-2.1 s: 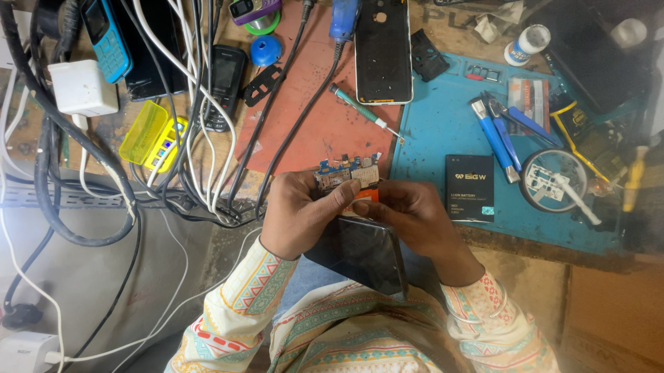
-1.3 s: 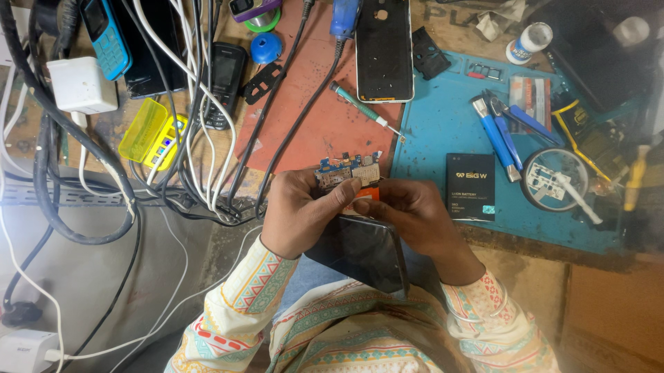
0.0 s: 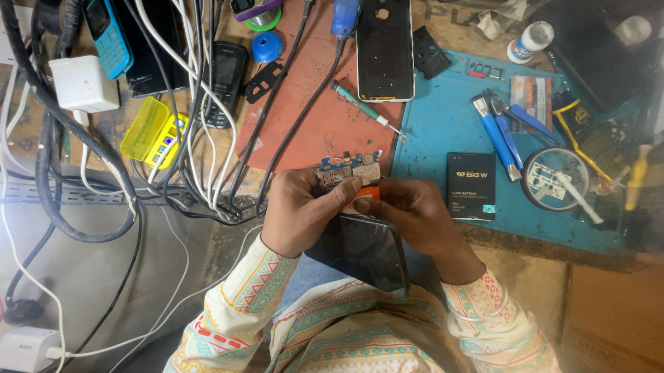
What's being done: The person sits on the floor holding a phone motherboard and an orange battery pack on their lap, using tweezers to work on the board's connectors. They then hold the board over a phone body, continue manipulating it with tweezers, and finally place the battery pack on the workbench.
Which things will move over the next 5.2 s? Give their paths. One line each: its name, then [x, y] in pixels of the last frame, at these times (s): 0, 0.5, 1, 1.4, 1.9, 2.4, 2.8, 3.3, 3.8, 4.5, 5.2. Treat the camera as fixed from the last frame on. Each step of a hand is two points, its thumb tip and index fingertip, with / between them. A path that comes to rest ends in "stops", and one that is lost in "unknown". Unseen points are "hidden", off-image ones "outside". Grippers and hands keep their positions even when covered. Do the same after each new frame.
blue phone motherboard: [349, 172] [350, 170] [350, 171] [351, 171] [348, 184] [362, 280] [370, 326] [368, 332] [372, 330] [372, 336] [369, 331]
smartphone display panel: [360, 253] [361, 252] [361, 252] [362, 252] [362, 267] outside outside outside outside outside outside
orange battery pack: [368, 194] [369, 193] [369, 193] [370, 193] [369, 203] [383, 299] [394, 342] [392, 352] [394, 355] outside [382, 370]
curved metal tweezers: hidden hidden hidden hidden hidden [371, 180] [371, 180] [371, 180] [371, 180] [371, 180] [453, 191]
left hand: [355, 184]/[355, 186] [355, 182]/[354, 182] [356, 183]/[355, 182] [356, 183]/[355, 185] [357, 196]/[358, 199] [368, 294]/[367, 300] [375, 342]/[379, 346] [374, 349]/[380, 345] [376, 345]/[381, 343] [379, 351]/[373, 360] [374, 346]/[374, 347]
right hand: [364, 205]/[355, 198] [364, 204]/[356, 197] [364, 203]/[356, 196] [365, 204]/[357, 196] [369, 215]/[359, 206] [379, 307]/[373, 303] [390, 349]/[384, 352] [390, 361]/[384, 362] [399, 358]/[394, 355] [397, 191]/[405, 176] [462, 202]/[461, 190]

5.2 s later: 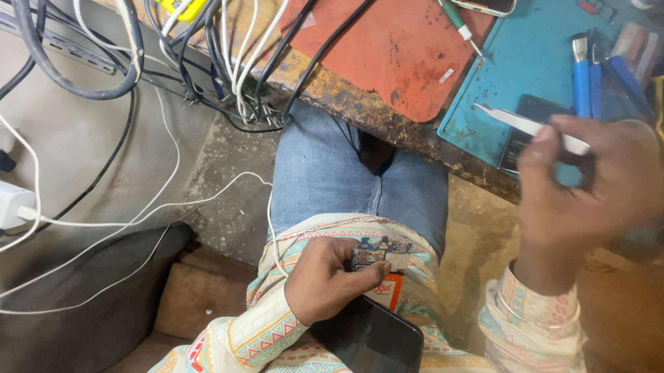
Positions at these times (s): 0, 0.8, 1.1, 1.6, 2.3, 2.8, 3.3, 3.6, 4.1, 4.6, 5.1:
smartphone display panel: [370, 337] [373, 324] [373, 325] [375, 326] [376, 326] [375, 326] [376, 327] stops
orange battery pack: [386, 291] [387, 278] stops
curved metal tweezers: [529, 126] [445, 296] [428, 302] [422, 300] [421, 300] [424, 300] [421, 300] [430, 301] [452, 297] [479, 290] [497, 313]
left hand: [385, 268]/[380, 271] [384, 256]/[379, 262] [386, 258]/[374, 267] [389, 259]/[376, 268] [389, 259]/[379, 268] [389, 259]/[378, 268] [390, 259]/[379, 267] [389, 259]/[380, 267] [390, 259]/[385, 260] [390, 261]/[383, 257] [385, 264]/[379, 262]
right hand: [530, 143]/[538, 128] [437, 300]/[456, 289] [426, 327]/[442, 317] [409, 308]/[435, 307] [407, 309]/[432, 308] [410, 316]/[432, 310] [410, 314]/[433, 308] [424, 309]/[438, 311] [458, 303]/[468, 297] [470, 289]/[474, 279] [516, 334]/[514, 304]

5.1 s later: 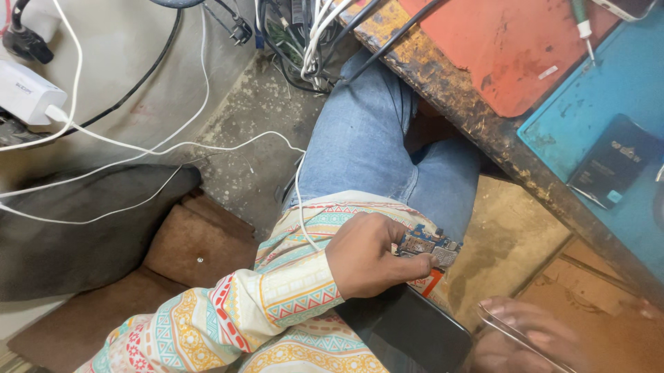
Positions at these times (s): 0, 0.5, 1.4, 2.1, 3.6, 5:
curved metal tweezers: [522, 340] [501, 337] hidden hidden hidden [539, 183]
left hand: [426, 265]/[414, 261] [426, 264]/[418, 260] [429, 266]/[401, 264] [432, 269]/[420, 264] [430, 265]/[415, 262] [426, 269]/[414, 274]
right hand: [535, 364]/[541, 335] [479, 341]/[489, 321] [504, 357]/[473, 322] [454, 357]/[482, 362] [583, 323]/[580, 319] [536, 196]/[561, 166]

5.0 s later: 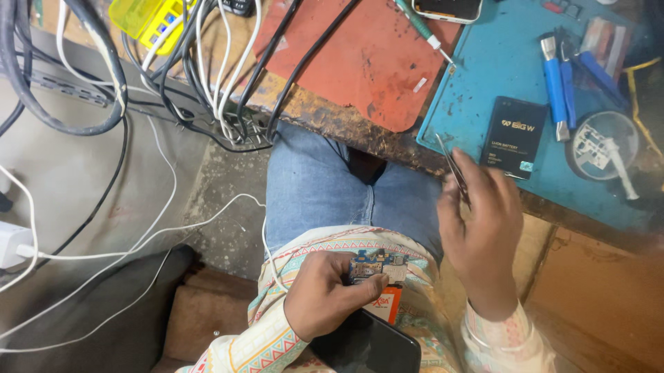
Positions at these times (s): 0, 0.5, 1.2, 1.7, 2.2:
blue phone motherboard: [378, 268] [370, 261] [371, 263] [305, 182] [312, 161]
smartphone display panel: [368, 345] [360, 339] [363, 342] [338, 267] [300, 255]
orange battery pack: [383, 305] [377, 297] [377, 298] [388, 245] [390, 44]
curved metal tweezers: [454, 169] [415, 113] stops
left hand: [383, 281]/[378, 287] [376, 272]/[373, 277] [376, 276]/[382, 275] [313, 195]/[323, 205] [312, 176]/[326, 197]
right hand: [452, 182]/[459, 151] [431, 239]/[416, 231] [378, 311]/[371, 303] [397, 236]/[388, 229] [420, 55]/[444, 22]

